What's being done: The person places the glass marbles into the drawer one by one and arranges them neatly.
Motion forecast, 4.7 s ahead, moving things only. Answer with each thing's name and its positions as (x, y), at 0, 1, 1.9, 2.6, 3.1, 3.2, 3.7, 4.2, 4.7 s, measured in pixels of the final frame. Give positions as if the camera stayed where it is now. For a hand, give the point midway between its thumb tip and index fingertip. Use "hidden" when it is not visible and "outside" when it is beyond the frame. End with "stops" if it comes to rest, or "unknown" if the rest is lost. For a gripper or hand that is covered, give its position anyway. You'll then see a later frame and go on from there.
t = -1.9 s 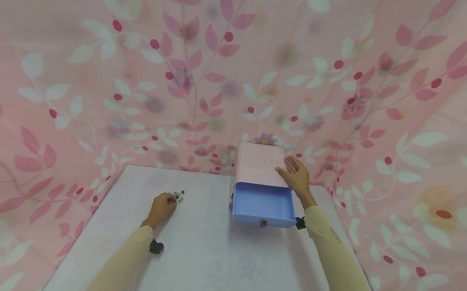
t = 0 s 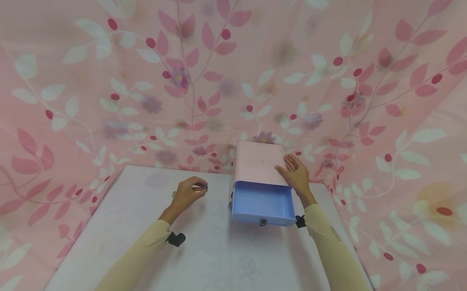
blue glass marble: (205, 188) (229, 189) (241, 191) (253, 202) (257, 205) (258, 207) hidden hidden hidden
left hand: (204, 189) (229, 189) (242, 193) (253, 203) (256, 208) (258, 208) (260, 215) stops

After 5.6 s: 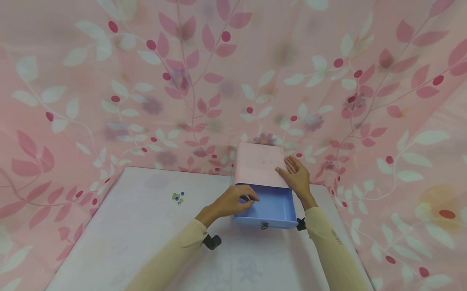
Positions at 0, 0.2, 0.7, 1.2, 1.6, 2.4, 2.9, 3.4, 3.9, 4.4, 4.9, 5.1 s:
left hand: (254, 203) (244, 197) (211, 189) (189, 191) (178, 197) (169, 196) (162, 192) (165, 195) stops

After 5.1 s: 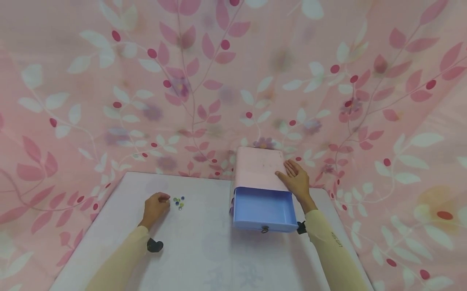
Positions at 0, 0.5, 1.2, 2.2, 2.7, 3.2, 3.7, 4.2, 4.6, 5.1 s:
green glass marble: (168, 200) (175, 195) (190, 188) (221, 187) (235, 194) (246, 200) (253, 205) (256, 212) hidden hidden
left hand: (165, 201) (174, 195) (189, 188) (220, 188) (235, 194) (246, 201) (253, 207) (257, 216) (259, 223) (261, 224)

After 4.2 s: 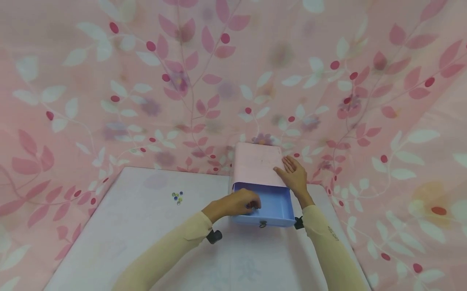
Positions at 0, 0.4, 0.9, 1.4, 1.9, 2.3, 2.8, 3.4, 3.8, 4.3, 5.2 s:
left hand: (256, 211) (258, 218) (259, 219) (259, 213) (248, 202) (229, 188) (200, 188) (177, 195) (167, 196) (168, 198) (171, 195)

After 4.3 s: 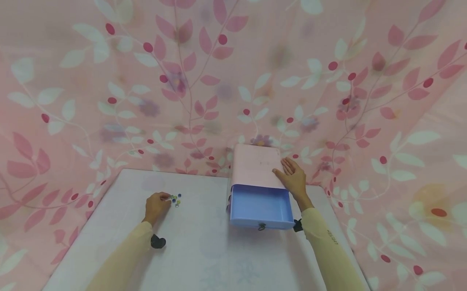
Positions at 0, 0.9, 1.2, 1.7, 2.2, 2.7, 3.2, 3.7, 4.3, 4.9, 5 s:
green glass marble: (172, 196) (172, 196) (171, 197) (167, 197) (171, 194) (174, 191) (182, 186) (194, 185) (212, 186) (227, 188) (228, 188)
left hand: (166, 200) (169, 197) (168, 197) (164, 199) (168, 195) (172, 191) (181, 186) (193, 184) (211, 186) (225, 188) (226, 188)

